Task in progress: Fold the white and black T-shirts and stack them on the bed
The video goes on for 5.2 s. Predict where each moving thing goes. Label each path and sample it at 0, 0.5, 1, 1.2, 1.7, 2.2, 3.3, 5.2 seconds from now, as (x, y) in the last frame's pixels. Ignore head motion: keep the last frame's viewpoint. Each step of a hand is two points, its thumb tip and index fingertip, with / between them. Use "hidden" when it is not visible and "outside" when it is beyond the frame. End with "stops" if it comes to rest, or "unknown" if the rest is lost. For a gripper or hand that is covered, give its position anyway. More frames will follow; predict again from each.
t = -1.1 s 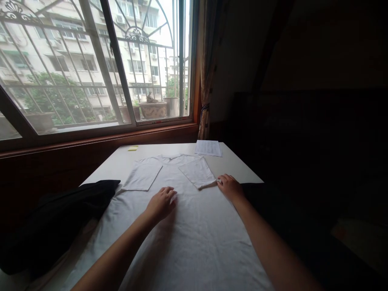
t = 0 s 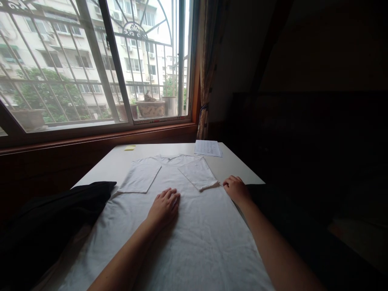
white T-shirt: (180, 226) (179, 228) (177, 227) (177, 227) (177, 227) (177, 227) (177, 227) (194, 232)
left hand: (177, 203)/(181, 196) (177, 203)/(180, 196) (172, 201)/(174, 192) (153, 191)/(153, 184) (133, 191)/(128, 184) (133, 191)/(131, 183) (134, 191)/(131, 184) (147, 223)/(145, 207)
right hand: (227, 184)/(224, 186) (220, 185)/(218, 186) (215, 190)/(214, 185) (215, 190)/(214, 184) (217, 189)/(213, 185) (211, 192)/(207, 182) (227, 250)/(222, 229) (295, 158)/(286, 153)

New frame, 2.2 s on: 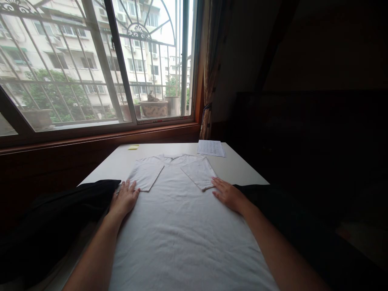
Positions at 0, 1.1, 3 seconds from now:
white T-shirt: (180, 225) (180, 225) (197, 231)
left hand: (137, 189)/(135, 182) (138, 190)/(135, 182) (151, 221)/(149, 205)
right hand: (215, 191)/(211, 181) (230, 249)/(226, 228) (302, 158)/(292, 153)

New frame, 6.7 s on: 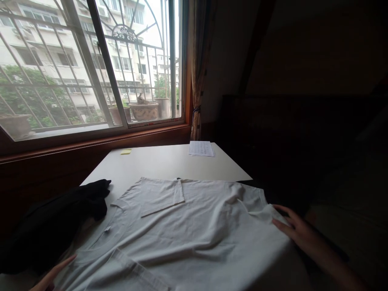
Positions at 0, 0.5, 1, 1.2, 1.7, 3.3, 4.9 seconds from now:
white T-shirt: (188, 230) (190, 230) (186, 227) (186, 225) (186, 220) (189, 220) (189, 228)
right hand: (273, 217)/(272, 206) (278, 225)/(276, 207) (274, 214)/(273, 200) (261, 199)/(260, 191) (270, 229)/(271, 214) (293, 253)/(281, 239) (309, 247)/(294, 226)

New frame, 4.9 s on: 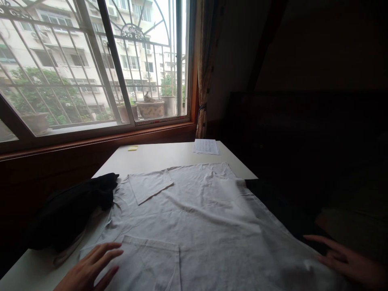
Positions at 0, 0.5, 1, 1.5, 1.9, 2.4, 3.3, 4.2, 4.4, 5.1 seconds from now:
white T-shirt: (191, 222) (192, 218) (191, 215) (189, 213) (189, 213) (188, 213) (187, 211) (187, 211) (187, 211) (184, 209)
left hand: (115, 270)/(124, 254) (140, 196)/(141, 187) (143, 194)/(143, 185) (146, 190)/(146, 182) (147, 182)/(146, 176) unknown
right hand: (313, 248)/(299, 226) (253, 186)/(251, 185) (228, 176)/(235, 166) (236, 171)/(234, 167) (235, 170)/(232, 169) (235, 169)/(233, 170) (186, 174)/(187, 167) (248, 195)/(244, 185) (248, 193)/(245, 186) (221, 164)/(222, 161)

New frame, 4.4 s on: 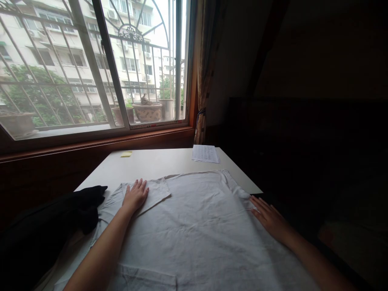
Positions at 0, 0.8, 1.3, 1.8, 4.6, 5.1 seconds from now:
white T-shirt: (185, 230) (180, 226) (179, 222) (180, 223) (183, 246) (183, 247)
left hand: (147, 189)/(146, 181) (123, 184)/(127, 182) (122, 184)/(124, 185) (122, 184)/(123, 184) (112, 185)/(110, 182) (111, 190)/(109, 186)
right hand: (253, 211)/(249, 201) (221, 174)/(222, 171) (223, 175)/(225, 172) (226, 166)/(225, 166) unknown

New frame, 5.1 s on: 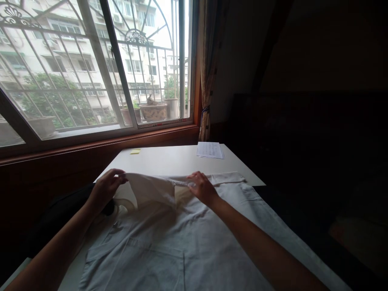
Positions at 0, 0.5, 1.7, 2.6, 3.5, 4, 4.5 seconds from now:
white T-shirt: (189, 230) (188, 233) (189, 229) (189, 227) (195, 226) (200, 255) (199, 258)
left hand: (127, 178)/(125, 176) (126, 183)/(125, 177) (155, 175)/(157, 177) unknown
right hand: (190, 186)/(187, 179) (177, 178)/(174, 177) (195, 178)/(190, 177) (245, 161)/(244, 161) (262, 147)/(260, 147) (304, 164)/(304, 161) (354, 237)/(351, 234)

